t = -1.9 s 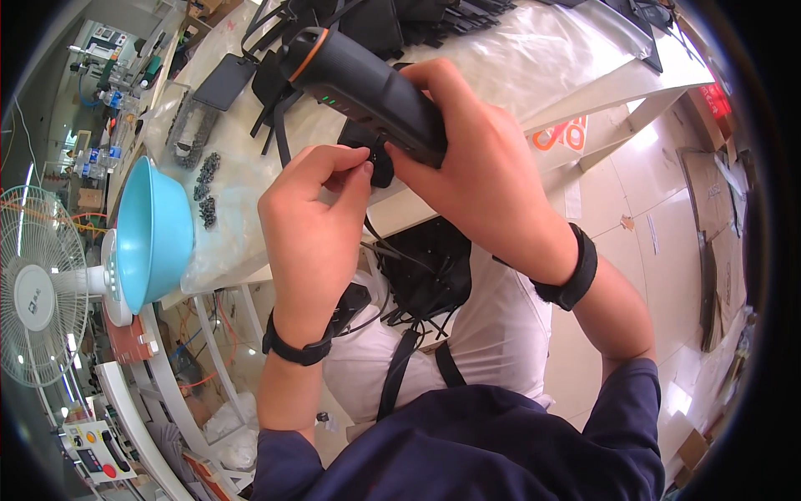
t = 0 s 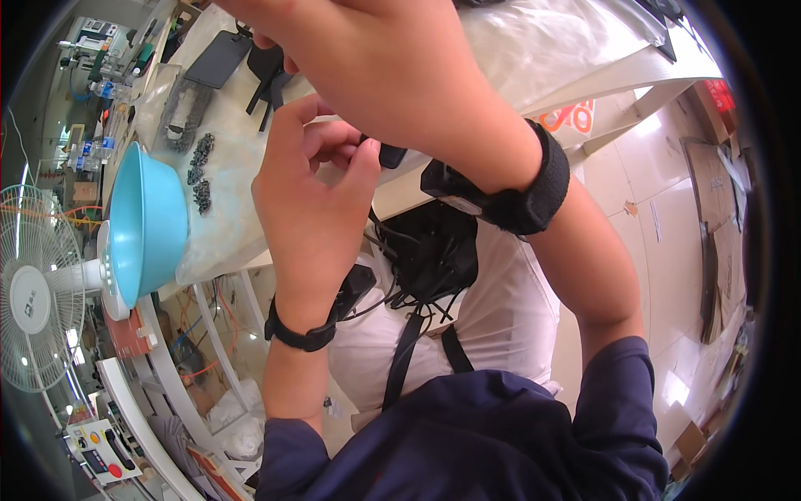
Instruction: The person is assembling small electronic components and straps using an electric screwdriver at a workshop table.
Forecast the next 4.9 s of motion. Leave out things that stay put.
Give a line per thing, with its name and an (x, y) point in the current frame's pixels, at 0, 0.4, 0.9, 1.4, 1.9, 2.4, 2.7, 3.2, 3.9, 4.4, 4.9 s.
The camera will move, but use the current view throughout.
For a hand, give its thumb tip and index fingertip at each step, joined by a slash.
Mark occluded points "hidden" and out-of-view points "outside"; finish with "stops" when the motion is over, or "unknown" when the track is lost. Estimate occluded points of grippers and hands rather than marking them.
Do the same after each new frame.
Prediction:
black luggage tag with strap: (390, 150) (387, 156) hidden hidden hidden (394, 148) (394, 151) (403, 161) stops
left hand: (368, 143)/(337, 107) (364, 142)/(337, 114) (361, 148)/(350, 140) (362, 149)/(355, 139) (360, 144)/(356, 135) (364, 141)/(355, 142) (363, 146)/(356, 146) (367, 163)/(366, 154) (369, 171)/(372, 160) (368, 176)/(368, 163) (362, 180)/(364, 165)
right hand: outside outside outside (164, 27)/outside (167, 14)/outside unknown

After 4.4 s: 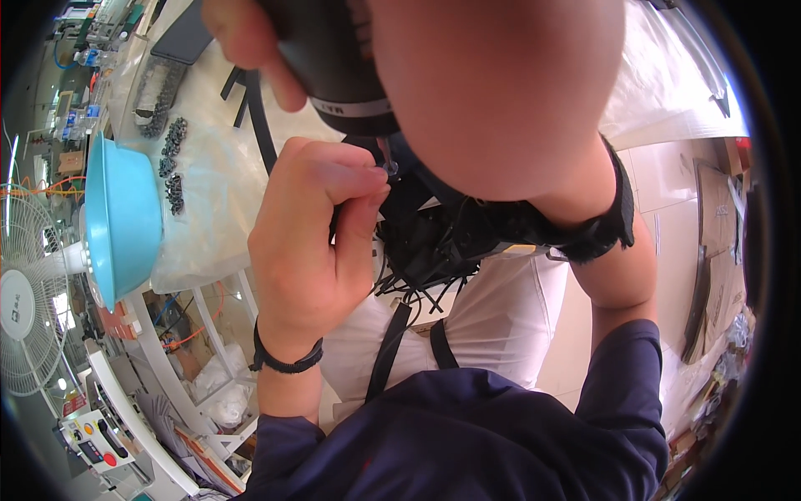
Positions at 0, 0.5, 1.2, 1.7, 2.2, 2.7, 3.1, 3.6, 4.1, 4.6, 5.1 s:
black electric screwdriver: hidden hidden hidden hidden hidden hidden hidden hidden (673, 268) (664, 282) (654, 299)
black luggage tag with strap: (413, 178) (415, 170) (422, 170) (417, 175) (415, 139) (406, 112) (370, 50) (449, 116) (455, 101) (485, 79) (251, 78)
left hand: (367, 192)/(370, 184) (360, 197)/(365, 188) (366, 196)/(372, 186) (367, 199)/(374, 192) (355, 175)/(353, 172) (326, 141)/(327, 129) (279, 112)/(309, 84) (323, 89)/(332, 73) (419, 176)/(411, 137) (405, 113)/(400, 86) (222, 106)/(212, 73)

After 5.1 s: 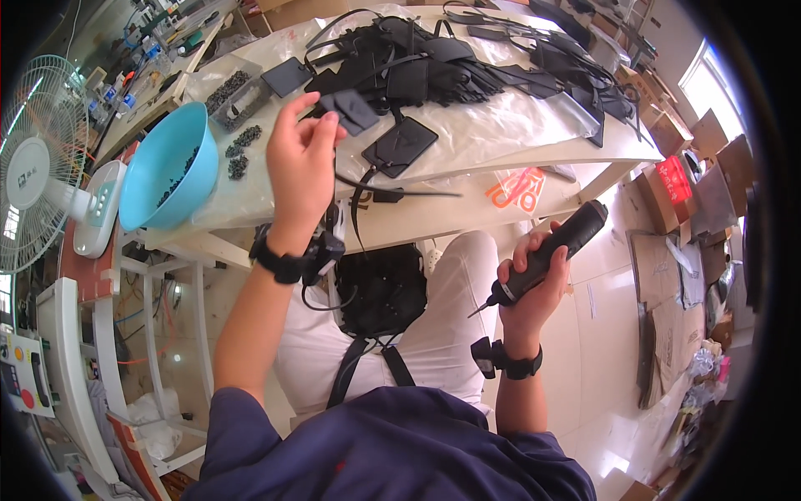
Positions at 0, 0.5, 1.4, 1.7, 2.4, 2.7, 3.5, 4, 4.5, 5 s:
black electric screwdriver: (551, 253) (528, 257) (528, 273) (529, 272) (476, 214) (428, 236) (427, 236) (473, 229) (479, 260) (465, 274)
black luggage tag with strap: (347, 111) (303, 266) hidden hidden hidden hidden hidden hidden hidden hidden
left hand: (331, 116)/(324, 102) (285, 293)/(288, 283) (403, 174)/(403, 166) (396, 185)/(395, 181) (266, 235)/(266, 227) (232, 201)/(229, 192) (243, 180)/(241, 173) (267, 209)/(270, 208) (347, 321)/(343, 299) (351, 339)/(340, 312)
right hand: (563, 247)/(555, 220) (540, 249)/(528, 226) (537, 267)/(528, 245) (540, 266)/(530, 244) (485, 222)/(474, 167) (423, 251)/(424, 207) (412, 252)/(415, 217) (467, 246)/(462, 195) (554, 285)/(508, 171) (540, 312)/(490, 190)

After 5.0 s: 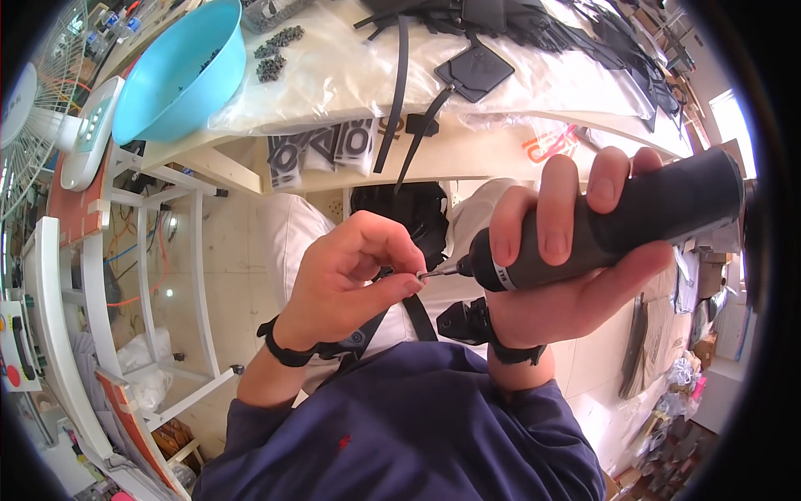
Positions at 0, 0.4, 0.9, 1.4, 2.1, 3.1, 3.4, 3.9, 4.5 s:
black electric screwdriver: (609, 219) (593, 208) (572, 195) (549, 166) outside (321, 27) (354, 16) (530, 35) (577, 162)
small metal screw: (421, 276) (416, 275) (408, 267) (405, 246) hidden hidden hidden hidden hidden
left hand: (413, 282)/(406, 247) (407, 278)/(409, 248) (400, 262)/(408, 233) (395, 242)/(404, 213) (337, 139)/(339, 113) (322, 111)/(320, 95) (317, 114)/(317, 106) (315, 105)/(317, 96) (434, 123)/(450, 100)
right hand: (677, 274)/(651, 138) (664, 263)/(631, 128) (638, 227)/(596, 117) (607, 170)/(569, 110) outside outside outside (551, 28)/outside (587, 160)/(586, 134)

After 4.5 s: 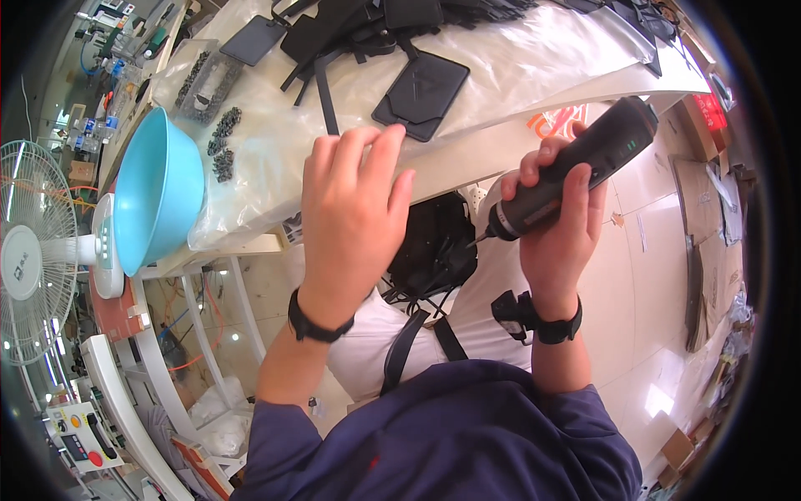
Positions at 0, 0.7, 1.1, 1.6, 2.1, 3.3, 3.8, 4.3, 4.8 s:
black electric screwdriver: (573, 169) (582, 82) (426, 11) (380, 23) (351, 35) (541, 214) (528, 216) stops
black luggage tag with strap: (422, 95) (358, 97) (366, 102) (361, 109) (387, 138) hidden hidden hidden hidden
left hand: (394, 173)/(400, 143) (350, 138)/(350, 127) (366, 157)/(376, 150) (364, 155)/(375, 151) (361, 151)/(372, 142) (389, 281)/(392, 277) (407, 262)/(406, 261) (414, 249)/(409, 250) (408, 251)/(407, 246)
right hand: (584, 167)/(579, 123) (650, 64)/outside outside (345, 15)/outside (320, 33)/outside (551, 202)/(536, 185) (534, 201)/(525, 193) unknown

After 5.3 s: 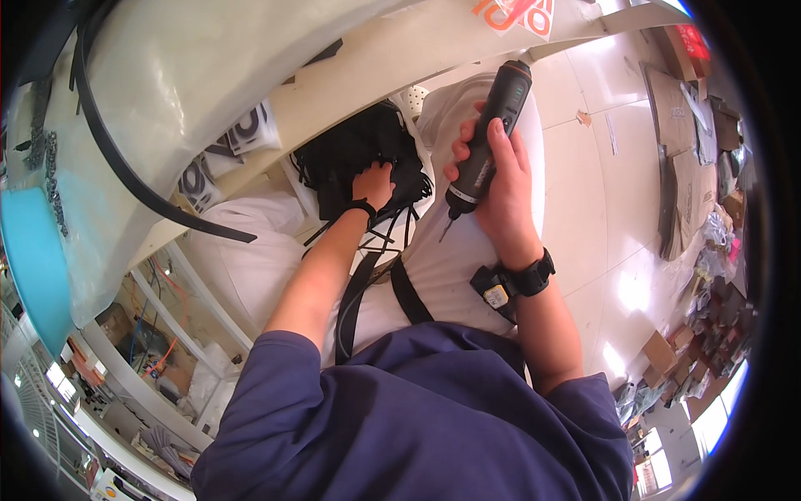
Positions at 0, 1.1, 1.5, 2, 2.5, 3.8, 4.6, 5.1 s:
black electric screwdriver: (489, 138) (486, 137) (473, 131) (467, 125) (521, 132) outside outside outside
black luggage tag with strap: hidden hidden hidden hidden (161, 55) (398, 329) (425, 329) (425, 317)
left hand: (392, 185)/(383, 168) (405, 170)/(391, 169) (220, 138)/(232, 91) outside (201, 178)/(232, 142) (393, 391)/(406, 360) (379, 381)/(402, 360) (374, 374)/(401, 351)
right hand: (495, 121)/(475, 103) (492, 125)/(478, 108) (479, 113)/(466, 103) (466, 107)/(459, 106) (527, 118)/(507, 95) unknown

